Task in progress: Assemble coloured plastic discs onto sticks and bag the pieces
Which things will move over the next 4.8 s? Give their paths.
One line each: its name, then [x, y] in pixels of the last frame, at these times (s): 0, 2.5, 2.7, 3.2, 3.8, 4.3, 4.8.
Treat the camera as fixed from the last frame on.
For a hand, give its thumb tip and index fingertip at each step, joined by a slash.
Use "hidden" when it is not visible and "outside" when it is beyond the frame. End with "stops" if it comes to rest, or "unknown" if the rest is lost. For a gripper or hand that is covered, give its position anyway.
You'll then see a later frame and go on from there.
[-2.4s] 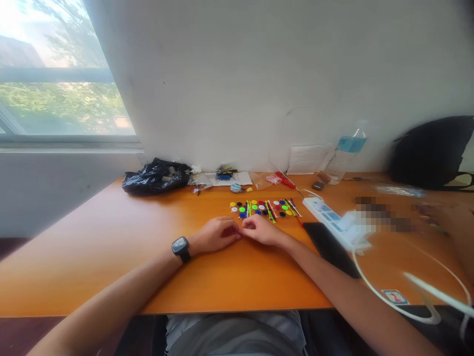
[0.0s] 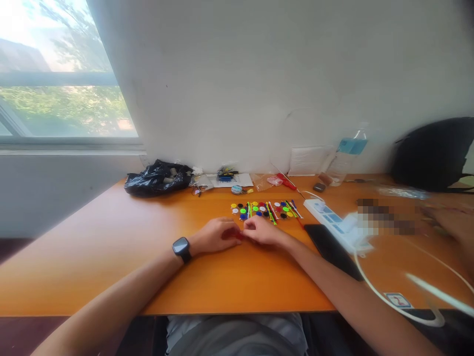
left hand: [240, 242]/[240, 236] [210, 210]/[221, 213] [226, 204]/[228, 210] [217, 217]/[208, 224] stops
right hand: [242, 234]/[248, 236] [238, 224]/[248, 234] [239, 223]/[248, 234] [250, 224]/[255, 235] [255, 220]/[267, 245] [253, 236]/[268, 245] [258, 221]/[260, 232]

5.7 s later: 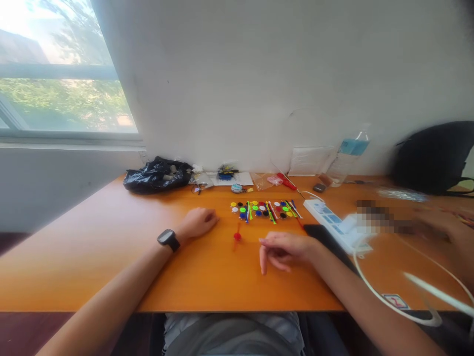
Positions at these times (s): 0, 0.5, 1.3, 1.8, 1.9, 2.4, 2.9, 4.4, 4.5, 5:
blue plastic disc: [243, 216] [243, 216] [243, 216] [243, 216] [243, 216] [243, 216] [243, 216] [235, 222] [232, 225] [230, 226]
blue plastic stick: [247, 215] [247, 215] [247, 215] [249, 215] [250, 216] [249, 216] [249, 216] [247, 222] [245, 222] [241, 227]
right hand: [259, 241]/[263, 276] [257, 223]/[257, 229] [251, 226]/[242, 225] [256, 219]/[249, 220] [258, 216]/[251, 218] [255, 222]/[257, 225] [256, 221]/[258, 225] [259, 223]/[254, 223] [257, 224]/[252, 224] [253, 229]/[247, 229]

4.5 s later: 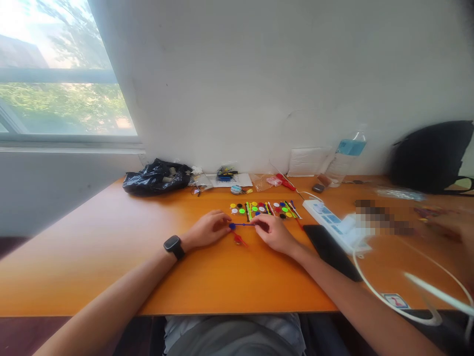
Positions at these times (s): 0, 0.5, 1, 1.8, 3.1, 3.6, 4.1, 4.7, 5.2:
blue plastic disc: [232, 226] [230, 228] [230, 228] [227, 216] [236, 229] [233, 229] [232, 232] [234, 227] [235, 226]
blue plastic stick: [244, 223] [241, 228] [242, 225] [245, 220] [234, 233] stops
left hand: [232, 228]/[232, 224] [232, 230]/[235, 230] [233, 231]/[232, 230] [233, 221]/[231, 216] [238, 231]/[245, 228] [238, 235]/[241, 230] [235, 237]/[237, 236] [239, 233]/[243, 226] [236, 227]/[238, 226]
right hand: [257, 225]/[251, 225] [253, 230]/[247, 230] [253, 226]/[250, 227] [256, 218]/[255, 220] [248, 226]/[245, 225] [245, 229]/[241, 230] [244, 232]/[241, 233] [246, 228]/[244, 229] [250, 225]/[247, 208]

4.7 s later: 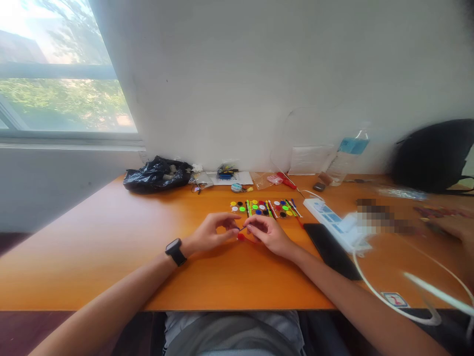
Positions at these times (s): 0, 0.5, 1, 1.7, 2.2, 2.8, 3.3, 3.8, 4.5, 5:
blue plastic disc: [234, 225] [235, 224] [233, 222] [233, 222] [231, 216] [223, 211] [223, 210] [227, 214] [223, 224] [223, 227]
blue plastic stick: [238, 230] [236, 228] [233, 223] [232, 224] [233, 219] [223, 212] [224, 210] [229, 215] [227, 223] [225, 230]
left hand: [240, 231]/[243, 224] [237, 225]/[238, 224] [235, 222]/[236, 222] [234, 220]/[234, 221] [232, 216]/[233, 217] [225, 208]/[224, 212] [224, 214]/[224, 209] [227, 212]/[227, 211] [233, 226]/[234, 230] [222, 230]/[234, 231]
right hand: [247, 226]/[245, 228] [251, 223]/[248, 206] [269, 207]/[272, 240] [267, 209]/[269, 240] [254, 215]/[250, 226] [244, 232]/[246, 235] [243, 236]/[246, 237] [242, 244]/[238, 244] [238, 251]/[238, 243] [242, 231]/[238, 228]

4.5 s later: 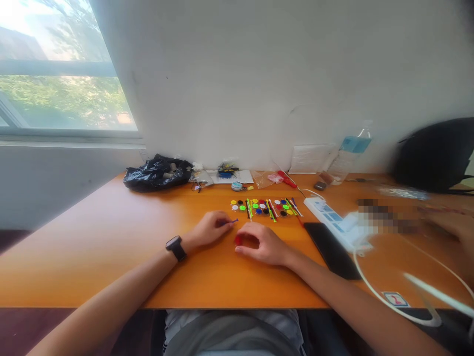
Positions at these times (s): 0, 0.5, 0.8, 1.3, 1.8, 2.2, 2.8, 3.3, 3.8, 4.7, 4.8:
red disc on red stick: [239, 239] [244, 227] [237, 222] [225, 223] [219, 220] [215, 219] [210, 216] [206, 214] stops
blue plastic disc: [223, 222] [223, 225] [201, 215] stops
blue plastic stick: [227, 222] [225, 228] [197, 216] stops
white plastic disc: [235, 208] [235, 208] [235, 208] [235, 208] [235, 208] [235, 208] [235, 208] [236, 208] [236, 208] [235, 226] [235, 228]
white plastic stick: hidden hidden hidden [248, 207] [248, 207] [248, 207] [248, 206] [248, 208] [248, 208] [237, 199] [237, 198]
left hand: [233, 224]/[234, 228] [222, 229]/[234, 230] [221, 223]/[223, 220] [223, 218]/[225, 219] [224, 224]/[229, 221] [224, 223]/[237, 212] [214, 217]/[224, 206] [237, 229]/[244, 208] [239, 229]/[243, 207] [237, 233]/[241, 237] [237, 231]/[241, 234]
right hand: [238, 250]/[238, 242] [242, 229]/[238, 226] [232, 221]/[229, 223] [230, 228]/[225, 213] [230, 227]/[224, 215] [244, 210]/[241, 210] [251, 211]/[252, 214] [251, 216]/[254, 219] [253, 216]/[254, 219] [243, 214]/[250, 217] [243, 213]/[248, 213]

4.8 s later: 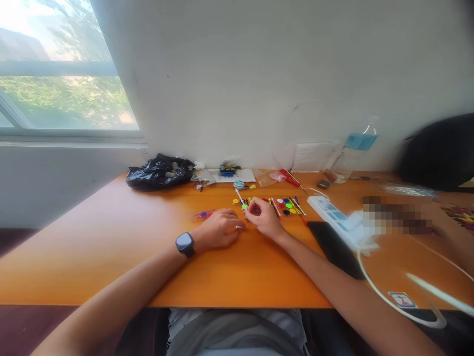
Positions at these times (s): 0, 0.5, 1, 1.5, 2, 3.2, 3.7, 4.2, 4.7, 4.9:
white plastic stick: [240, 197] [239, 207] [238, 213] [239, 220] [238, 224] hidden hidden [240, 227] [234, 225] [234, 225]
left hand: [240, 230]/[244, 233] [233, 212]/[238, 204] [236, 214]/[234, 217] [236, 225]/[238, 228] [235, 227]/[236, 231] [235, 228]/[234, 233] [232, 228]/[232, 232] [236, 227]/[234, 228] [228, 206]/[230, 208] [228, 205]/[230, 209]
right hand: [245, 212]/[250, 212] [245, 213]/[240, 210] [242, 214]/[242, 217] [241, 222]/[242, 226] [242, 225]/[243, 228] [240, 226]/[242, 226] [240, 226]/[241, 226] [243, 217]/[244, 222] [237, 213]/[252, 231] [241, 206]/[253, 235]

